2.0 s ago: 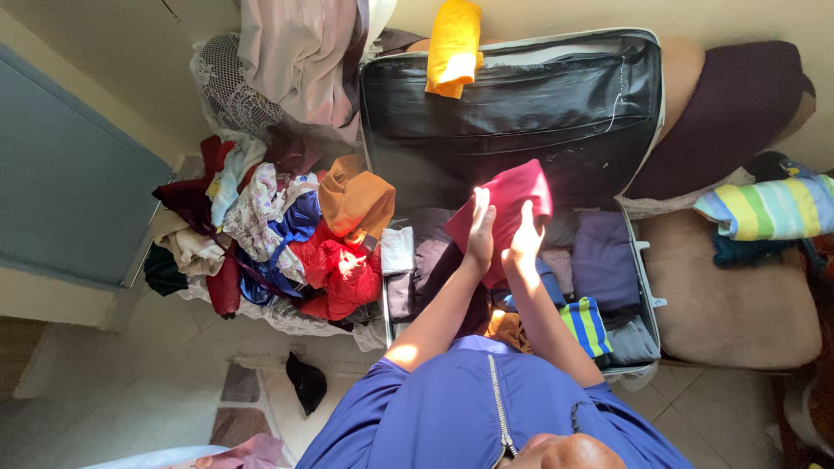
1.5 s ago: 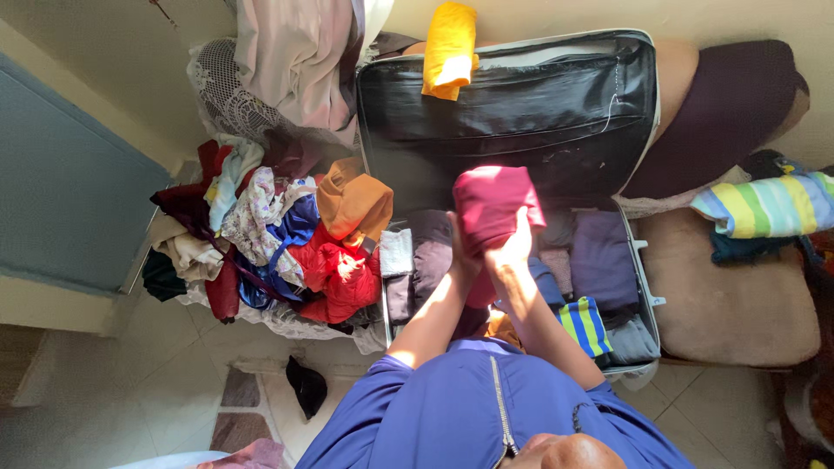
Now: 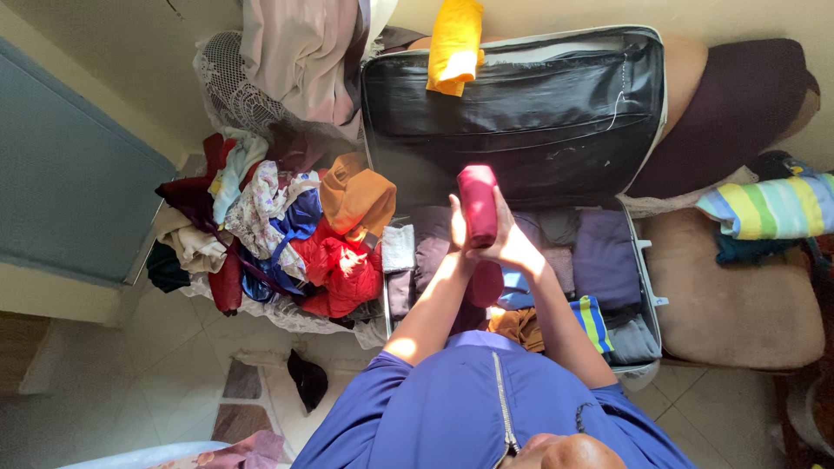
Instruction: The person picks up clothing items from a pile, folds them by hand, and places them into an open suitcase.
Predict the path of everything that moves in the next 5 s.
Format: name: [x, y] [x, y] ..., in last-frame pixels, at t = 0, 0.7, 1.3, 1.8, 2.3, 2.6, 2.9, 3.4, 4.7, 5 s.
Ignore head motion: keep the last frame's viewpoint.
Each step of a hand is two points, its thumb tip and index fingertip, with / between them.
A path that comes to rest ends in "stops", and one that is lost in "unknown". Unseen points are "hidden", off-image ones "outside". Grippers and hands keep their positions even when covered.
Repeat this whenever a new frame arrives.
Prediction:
maroon garment: [478, 212] [513, 214] [504, 207] [487, 201] [505, 217] [508, 219] [509, 220] [512, 229] [620, 273] [590, 247]
left hand: [448, 194]/[486, 185] [492, 201]/[477, 188] [468, 203]/[496, 193] [469, 207]/[480, 199] [476, 214]/[492, 209] [483, 211]/[499, 214] [496, 209]/[491, 193] [497, 217]/[502, 216] [534, 272]/[538, 276] [510, 279]/[512, 283]
right hand: [470, 259]/[501, 187] [547, 215]/[540, 207] [542, 211]/[518, 190] [521, 215]/[543, 197] [536, 207]/[533, 200] [534, 214]/[530, 216] [534, 220]/[527, 206] [535, 223]/[529, 209] [648, 271]/[657, 261] [612, 234]/[615, 227]

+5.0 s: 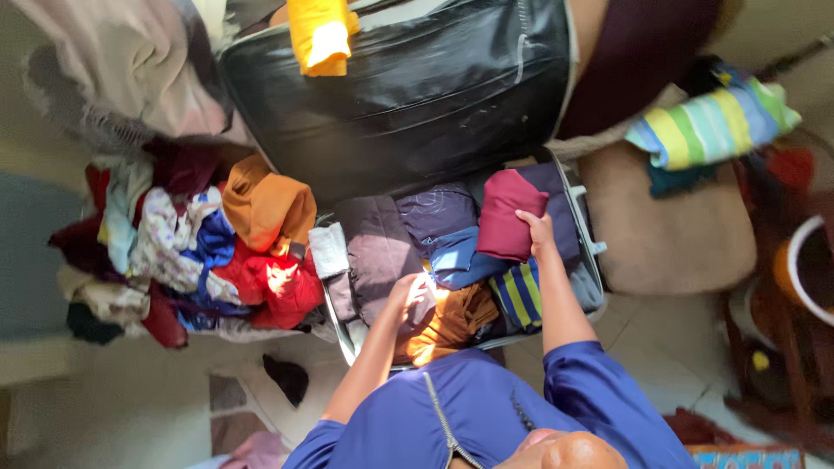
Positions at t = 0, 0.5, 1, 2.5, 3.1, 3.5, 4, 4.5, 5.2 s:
maroon garment: [509, 215] [480, 201] [476, 215] [482, 205] stops
left hand: [424, 274]/[429, 276] [400, 297]/[404, 297] [403, 297]/[406, 298] [415, 289]/[424, 289] [315, 290]/[326, 287] [258, 305]/[265, 295] [197, 290]/[206, 298] [166, 266]/[150, 259] [137, 245]/[126, 235]
right hand: [516, 209]/[521, 197] [490, 191]/[506, 166] [450, 217]/[465, 183] [420, 285]/[414, 281] [355, 290]/[351, 284] [311, 294]/[308, 289] [328, 279]/[324, 274] [331, 277]/[328, 272] [301, 276]/[299, 270]

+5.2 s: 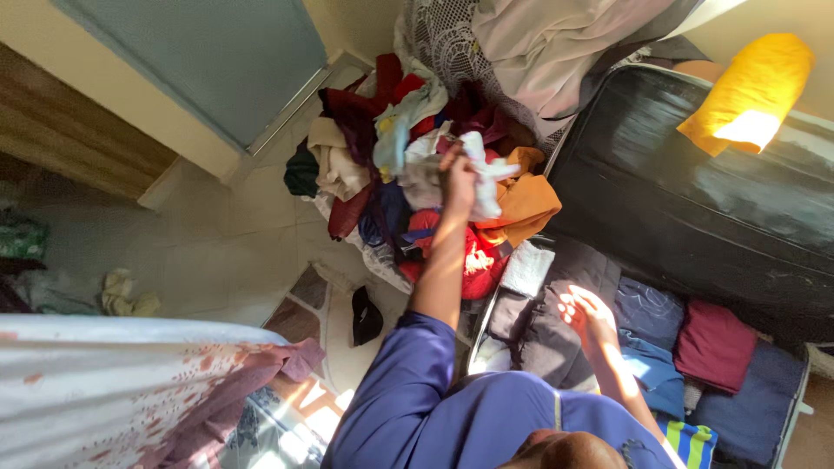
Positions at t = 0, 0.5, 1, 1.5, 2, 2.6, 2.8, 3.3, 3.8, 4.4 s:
white floral garment: [456, 176] [520, 206] [534, 223] [535, 250] [561, 273] [589, 249] [576, 251] [596, 224] [666, 297] [685, 299]
left hand: [468, 164]/[469, 150] [561, 206]/[567, 190] [548, 260]/[563, 279] [561, 240]/[576, 243] [615, 255]/[634, 263] [591, 199]/[619, 201] [597, 179]/[623, 191] [666, 186]/[699, 202] [638, 205]/[666, 175] [635, 189]/[635, 197]
right hand: [576, 298]/[571, 289] [543, 265]/[543, 247] [629, 261]/[624, 247] [603, 312]/[591, 297] [613, 302]/[635, 261] [714, 304]/[714, 297] [725, 310]/[722, 306] [610, 314]/[616, 296] outside outside

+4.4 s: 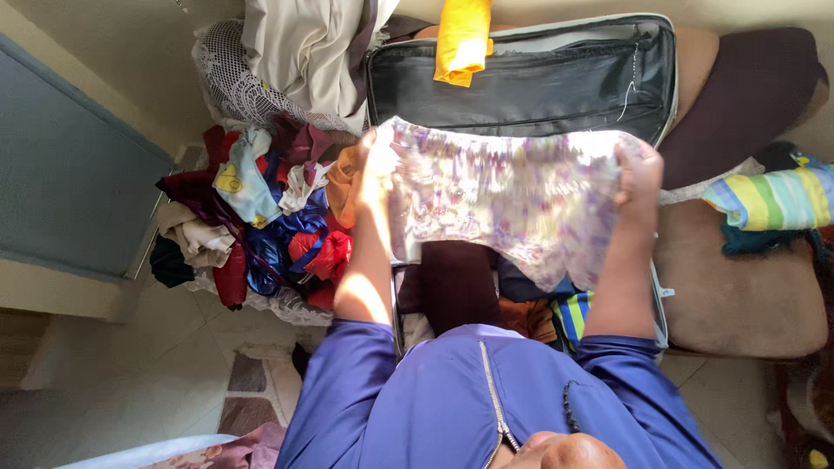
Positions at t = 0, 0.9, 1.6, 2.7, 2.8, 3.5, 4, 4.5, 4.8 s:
white floral garment: [502, 195] [488, 209] [467, 222] [482, 207] [483, 205] [477, 212] [483, 220] [533, 172] [532, 178]
left hand: [390, 132]/[395, 137] [480, 188]/[478, 179] [435, 181]/[441, 170] [473, 182]/[471, 168] [476, 180]/[475, 164] [458, 186]/[463, 162] [471, 179]/[470, 149] [515, 211]/[504, 180] [525, 214]/[493, 180]
right hand: [616, 146]/[619, 141] [476, 196]/[472, 185] [497, 198]/[500, 189] [481, 188]/[487, 171] [480, 189]/[488, 172] [498, 182]/[517, 152] [492, 190]/[492, 186] [551, 149]/[544, 146] [549, 173]/[537, 166]

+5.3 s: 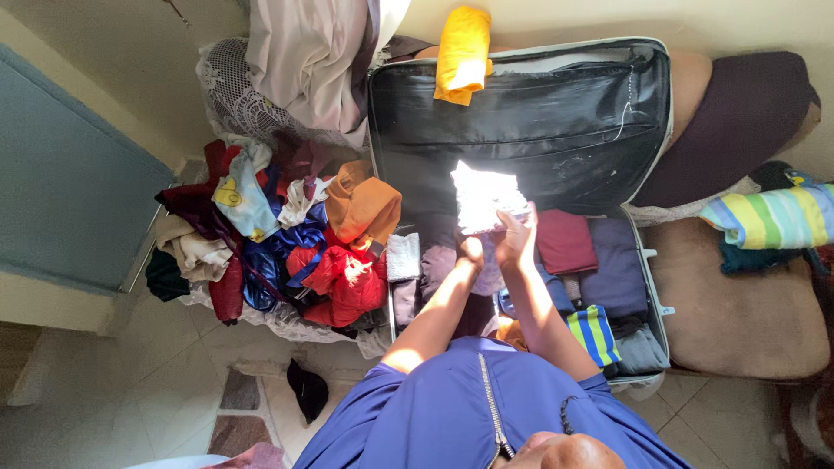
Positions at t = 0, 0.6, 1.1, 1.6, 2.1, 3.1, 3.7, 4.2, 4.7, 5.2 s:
white floral garment: [487, 206] [470, 212] [504, 226] [499, 234] [519, 206] [480, 196] [498, 204] [493, 209] [478, 208] [500, 224]
left hand: [473, 215]/[462, 198] [503, 220]/[497, 186] [476, 210]/[468, 201] [472, 205]/[470, 196] [514, 243]/[478, 211] [482, 228]/[482, 213] [510, 232]/[483, 198] [472, 215]/[478, 206] [467, 215]/[469, 207] [479, 220]/[494, 215]
right hand: [500, 210]/[513, 197] [498, 216]/[494, 207] [539, 209]/[535, 198] [535, 208]/[528, 196] [546, 207]/[531, 192] [477, 223]/[505, 187] [519, 216]/[513, 201] [519, 219]/[510, 205] [508, 227]/[510, 215] [521, 219]/[524, 207]

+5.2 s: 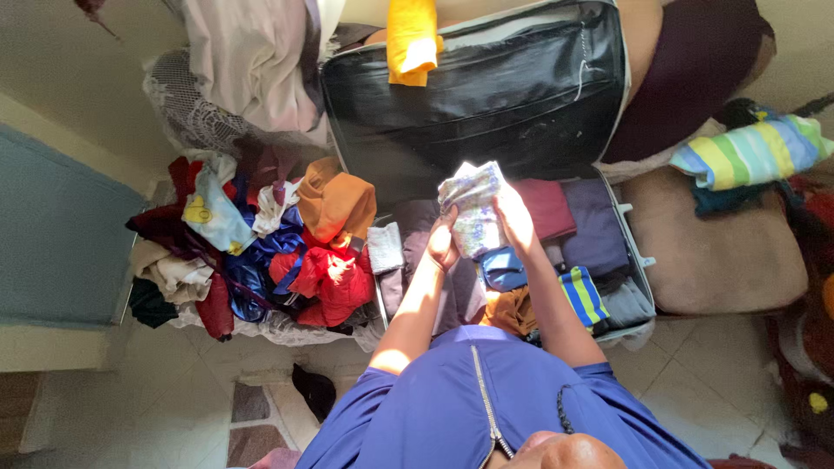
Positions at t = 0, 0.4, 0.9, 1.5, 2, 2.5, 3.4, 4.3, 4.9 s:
white floral garment: [474, 207] [501, 214] [551, 218] [488, 231] [476, 225] stops
left hand: [453, 206]/[468, 198] [483, 212]/[489, 208] [501, 256]/[510, 254] [448, 293]/[449, 292] [418, 310]/[421, 305] [410, 305]/[414, 301] [388, 297]/[394, 295] [272, 246]/[269, 245] [241, 220]/[239, 214]
right hand: [495, 199]/[498, 186] [514, 207]/[517, 198] [558, 215]/[567, 207] [494, 218]/[497, 214] [457, 230]/[467, 208] [456, 237]/[468, 211] [435, 254]/[430, 248] [404, 256]/[402, 251] [401, 253]/[397, 249]

